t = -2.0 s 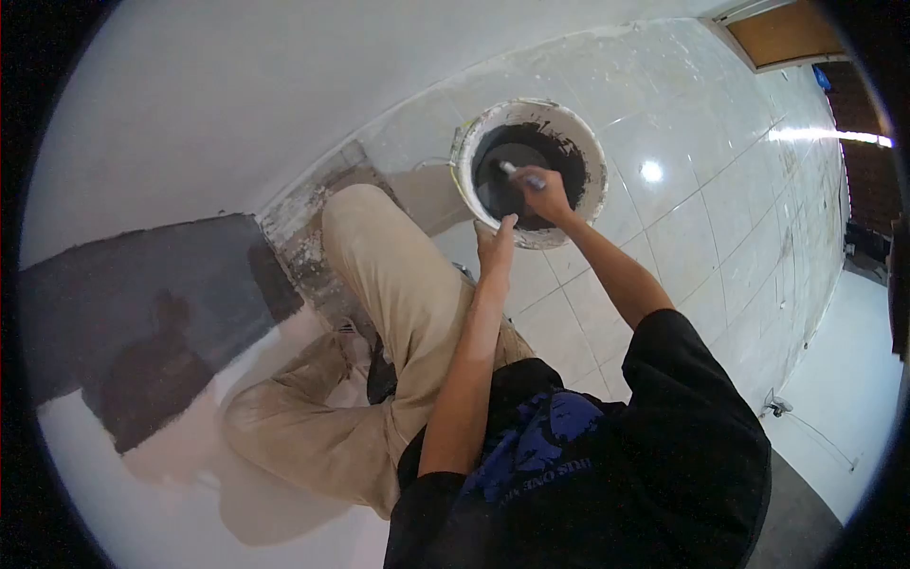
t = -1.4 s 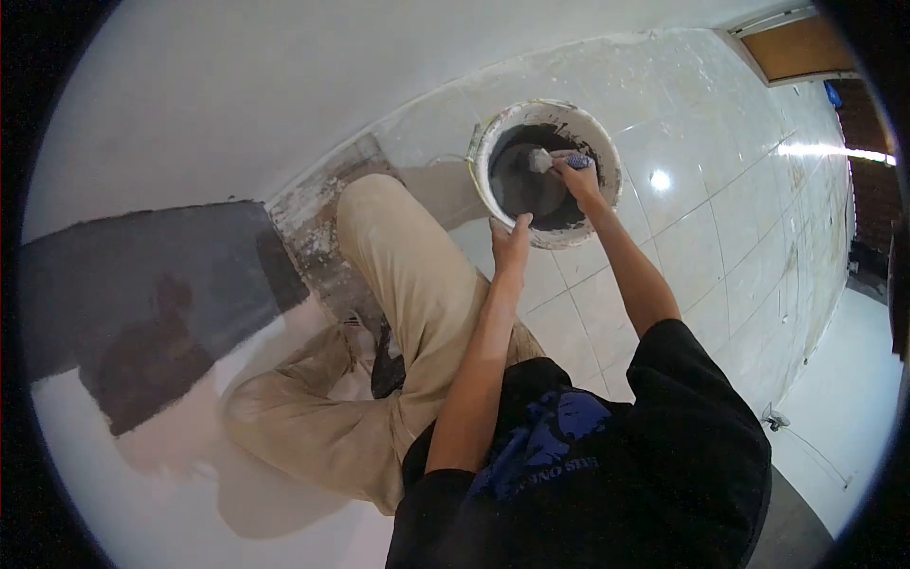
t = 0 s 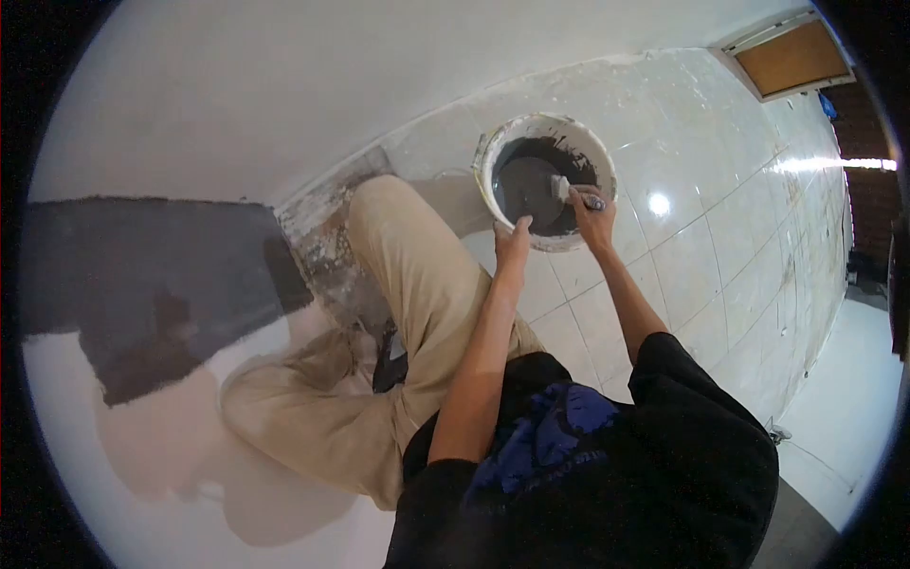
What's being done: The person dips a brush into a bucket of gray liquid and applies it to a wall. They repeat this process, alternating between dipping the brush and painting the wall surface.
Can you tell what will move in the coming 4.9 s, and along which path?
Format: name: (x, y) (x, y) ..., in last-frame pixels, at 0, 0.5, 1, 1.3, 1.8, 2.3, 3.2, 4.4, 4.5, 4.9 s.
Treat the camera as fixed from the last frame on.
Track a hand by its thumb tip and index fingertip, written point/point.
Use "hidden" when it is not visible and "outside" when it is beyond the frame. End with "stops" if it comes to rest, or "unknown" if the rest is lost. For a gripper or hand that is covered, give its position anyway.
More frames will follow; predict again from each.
paintbrush with blue patterned handle: (572, 192) (571, 202) (581, 201) (585, 195) (486, 83) (85, 313) (56, 320) hidden hidden (76, 309)
left hand: (529, 218)/(510, 211) (530, 219)/(514, 213) (535, 216)/(486, 209) (514, 205)/(490, 178) (304, 315)/(293, 295) (309, 290)/(294, 271) stops
right hand: (571, 192)/(572, 194) (571, 201)/(572, 196) (587, 196)/(587, 195) (597, 189)/(596, 186) (520, 104)/(507, 89) (78, 304)/(84, 298) (49, 311)/(54, 313) unknown

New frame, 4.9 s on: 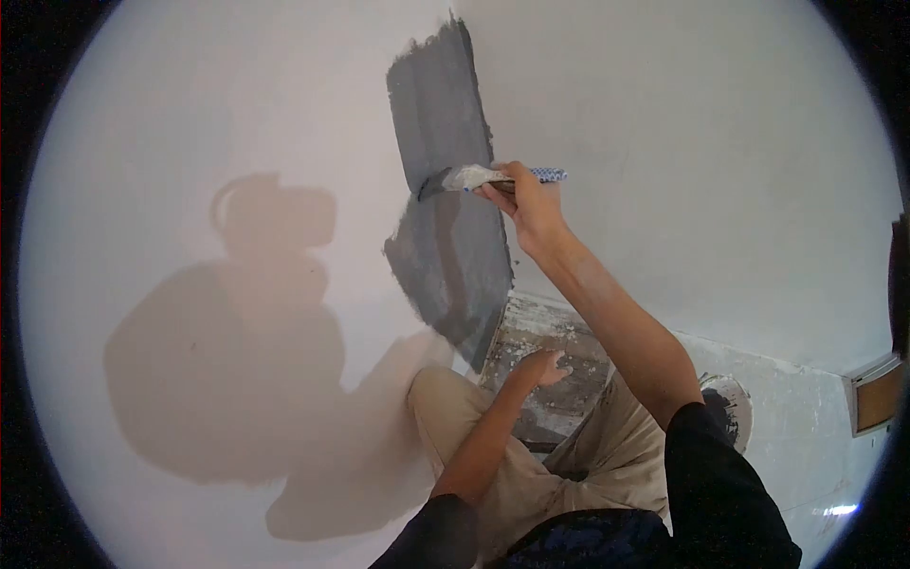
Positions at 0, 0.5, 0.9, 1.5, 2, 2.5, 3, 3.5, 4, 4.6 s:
paintbrush with blue patterned handle: (492, 176) (498, 122) (478, 157) (473, 152) (490, 117) (487, 77) (470, 77) (472, 86) (491, 210) (501, 143)
right hand: (505, 164)/(494, 170) (511, 112)/(496, 113) (490, 147)/(477, 149) (480, 142)/(471, 147) (507, 106)/(494, 110) (503, 65)/(491, 65) (486, 67)/(475, 68) (487, 78)/(473, 78) (505, 197)/(495, 198) (512, 136)/(500, 135)

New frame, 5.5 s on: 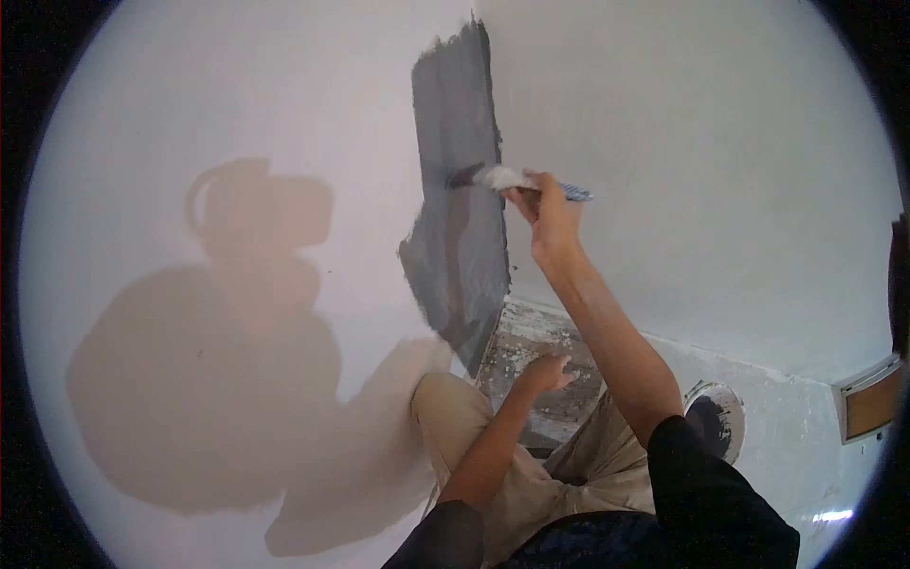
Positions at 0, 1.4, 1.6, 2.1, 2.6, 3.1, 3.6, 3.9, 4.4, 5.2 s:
paintbrush with blue patterned handle: (523, 182) (514, 140) (505, 71) (499, 139) (506, 64) (490, 36) (483, 154) (478, 20) (485, 22) (477, 19)
right hand: (535, 172)/(523, 173) (528, 131)/(514, 134) (516, 62)/(502, 63) (518, 139)/(510, 142) (529, 67)/(531, 72) (506, 46)/(509, 49) (499, 151)/(497, 151) (491, 18)/(497, 19) (497, 20)/(504, 23) (491, 16)/(495, 19)

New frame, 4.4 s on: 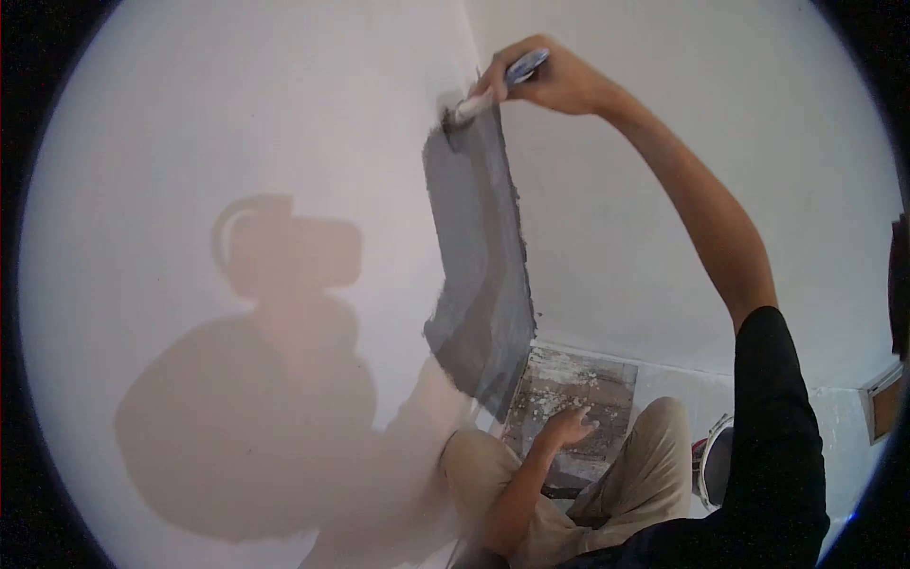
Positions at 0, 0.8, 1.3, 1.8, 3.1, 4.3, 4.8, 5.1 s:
paintbrush with blue patterned handle: (489, 97) (481, 96) (494, 273) (516, 221) (518, 154) (773, 466) (727, 472) (719, 464)
left hand: (596, 425)/(585, 406) (596, 424)/(585, 405) (598, 426)/(585, 407) (596, 428)/(585, 411) (598, 429)/(587, 411) (706, 436)/(703, 426) (718, 487)/(699, 462) (721, 483)/(711, 467)
right hand: (502, 92)/(509, 97) (495, 91)/(499, 95) (512, 272)/(509, 275) (537, 219)/(540, 225) (540, 150)/(549, 156) (768, 469)/(772, 461) (723, 489)/(721, 476) (715, 481)/(713, 468)

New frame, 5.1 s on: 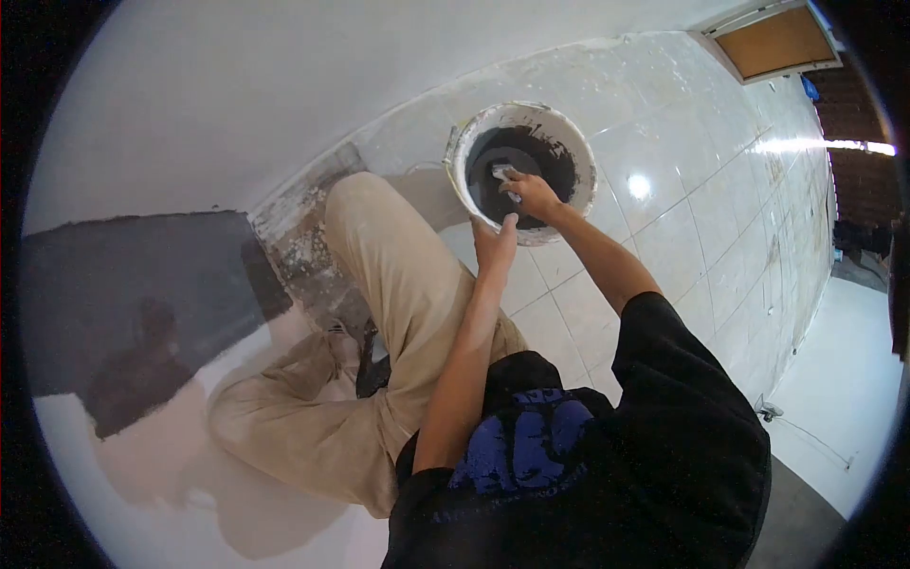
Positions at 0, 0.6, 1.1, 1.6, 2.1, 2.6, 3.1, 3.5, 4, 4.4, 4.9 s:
paintbrush with blue patterned handle: (508, 181) (528, 171) (504, 187) (558, 164) (537, 191) (519, 203) (537, 180) (545, 174) (564, 151) (337, 54) (75, 385)
left hand: (512, 217)/(485, 201) (514, 215)/(488, 210) (513, 216)/(487, 209) (511, 214)/(481, 214) (504, 205)/(476, 182) (331, 327)/(316, 298) (337, 320)/(319, 295) (332, 320)/(320, 306) (330, 319)/(316, 294) (329, 315)/(312, 292) (321, 304)/(304, 279)
right hand: (519, 203)/(503, 191) (531, 167)/(528, 164) (514, 194)/(500, 187) (572, 165)/(568, 162) (538, 191)/(540, 187) (516, 203)/(516, 200) (539, 174)/(540, 173) (547, 174)/(549, 163) (586, 169)/(578, 158) (402, 77)/(382, 59) (67, 379)/(70, 369)

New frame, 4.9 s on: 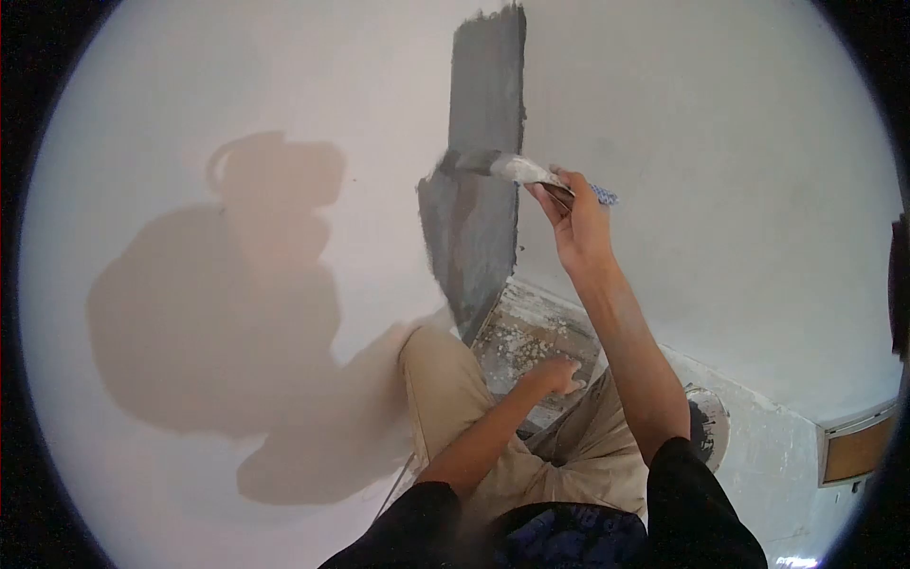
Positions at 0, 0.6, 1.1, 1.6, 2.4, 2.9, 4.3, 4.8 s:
paintbrush with blue patterned handle: (539, 175) (514, 140) (522, 134) (510, 157) (508, 142) (496, 154) (487, 119) (481, 137)
right hand: (566, 174)/(549, 170) (534, 133)/(522, 137) (543, 128)/(528, 130) (530, 150)/(516, 152) (536, 137)/(519, 139) (516, 148)/(502, 148) (513, 130)/(499, 130) (505, 151)/(492, 150)

